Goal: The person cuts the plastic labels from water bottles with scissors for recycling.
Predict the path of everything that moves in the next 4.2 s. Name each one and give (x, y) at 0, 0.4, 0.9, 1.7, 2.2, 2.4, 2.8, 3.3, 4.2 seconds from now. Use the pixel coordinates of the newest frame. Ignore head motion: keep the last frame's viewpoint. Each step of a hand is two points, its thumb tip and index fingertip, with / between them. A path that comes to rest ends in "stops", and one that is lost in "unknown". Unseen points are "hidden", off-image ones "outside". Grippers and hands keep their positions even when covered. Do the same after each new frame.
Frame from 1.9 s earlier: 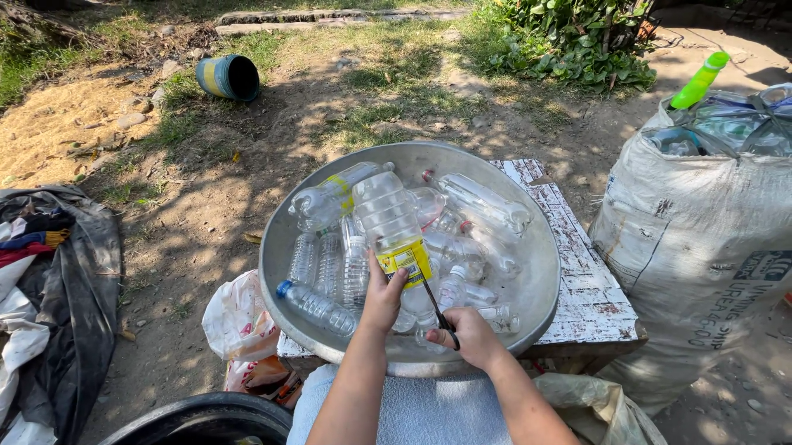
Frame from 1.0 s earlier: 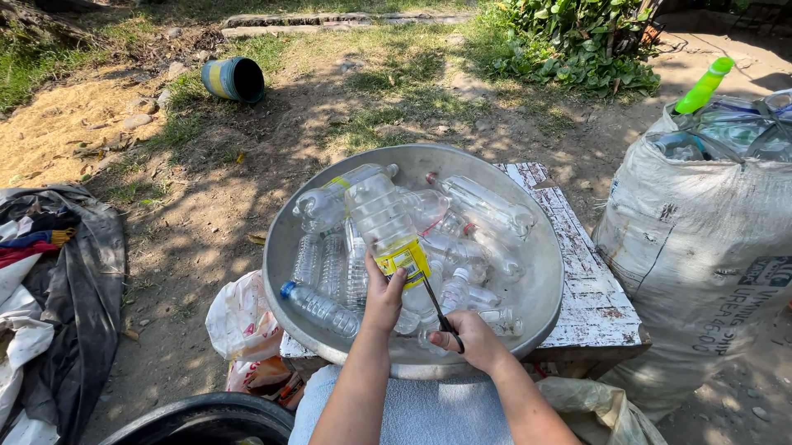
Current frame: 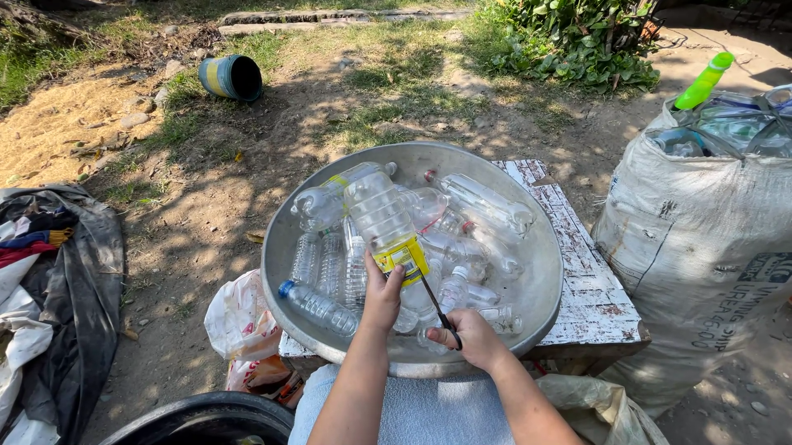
left hand: (401, 270)/(376, 240) (403, 271)/(379, 241) (402, 270)/(375, 241) (410, 275)/(380, 240) (409, 274)/(382, 243) (413, 280)/(383, 241) (411, 278)/(384, 241) (406, 276)/(384, 245) (391, 265)/(361, 244)
right hand: (426, 335)/(446, 345) (427, 333)/(448, 346) (426, 335)/(446, 347) (429, 334)/(444, 343) (428, 335)/(462, 342) (427, 335)/(462, 341) (428, 335)/(458, 341) (427, 338)/(450, 346) (423, 338)/(457, 341)

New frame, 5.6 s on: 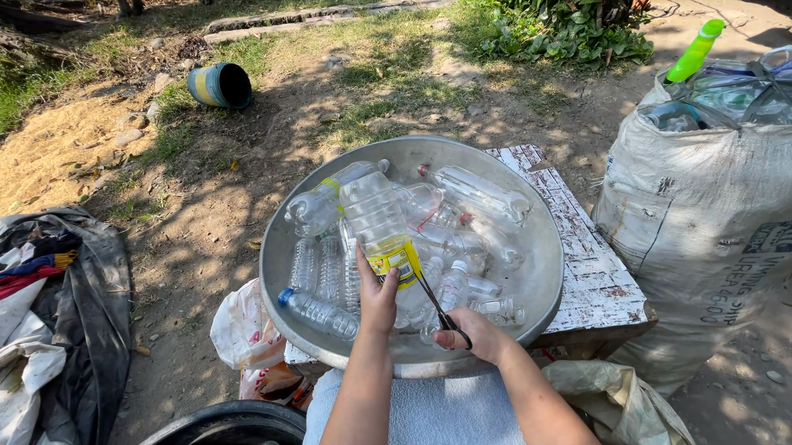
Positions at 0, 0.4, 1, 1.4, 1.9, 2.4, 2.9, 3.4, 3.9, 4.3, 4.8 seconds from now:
clear plastic bottle with yellow barcode label: (384, 235) (384, 233) (385, 228) (381, 228) (390, 229) (397, 230) (400, 231) stops
left hand: (396, 271)/(361, 242) (395, 271)/(361, 240) (409, 281)/(361, 243) (401, 276)/(357, 240) (407, 279)/(366, 238) (412, 282)/(374, 240) (413, 284)/(382, 244) stops

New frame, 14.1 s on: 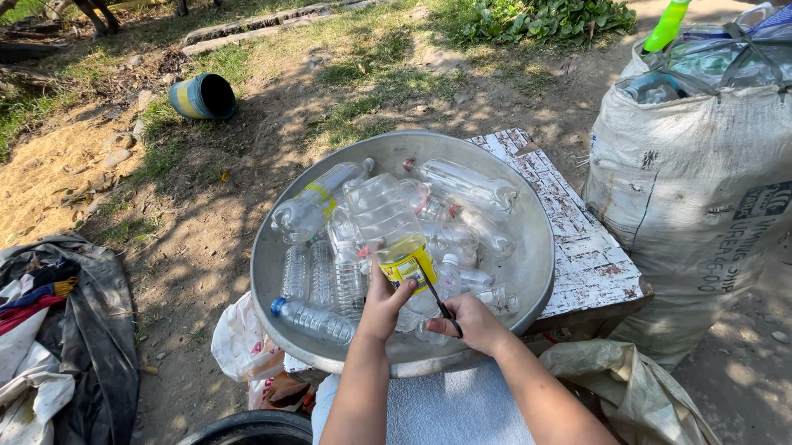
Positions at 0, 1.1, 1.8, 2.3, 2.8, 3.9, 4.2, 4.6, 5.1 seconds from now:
left hand: (419, 285)/(380, 244) (415, 286)/(377, 243) (416, 289)/(378, 246) (416, 286)/(379, 244) (420, 289)/(385, 244) (420, 283)/(365, 238) (431, 288)/(371, 240) stops

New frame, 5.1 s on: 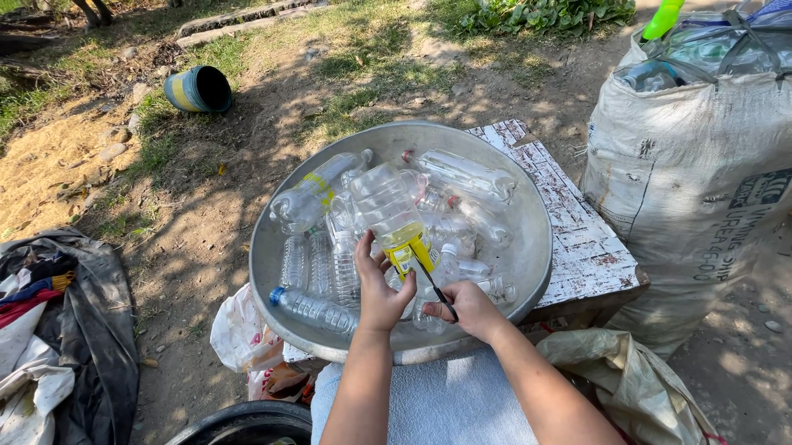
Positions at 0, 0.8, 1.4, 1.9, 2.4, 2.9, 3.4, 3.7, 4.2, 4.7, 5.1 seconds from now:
left hand: (416, 276)/(368, 233) (414, 269)/(406, 269) (415, 270)/(407, 270) (406, 267)/(398, 270) (408, 268)/(401, 269) (412, 268)/(407, 265) (413, 270)/(408, 267) (413, 271)/(409, 268) (409, 270)/(406, 267) (403, 269)/(402, 271) (399, 268)/(396, 270)

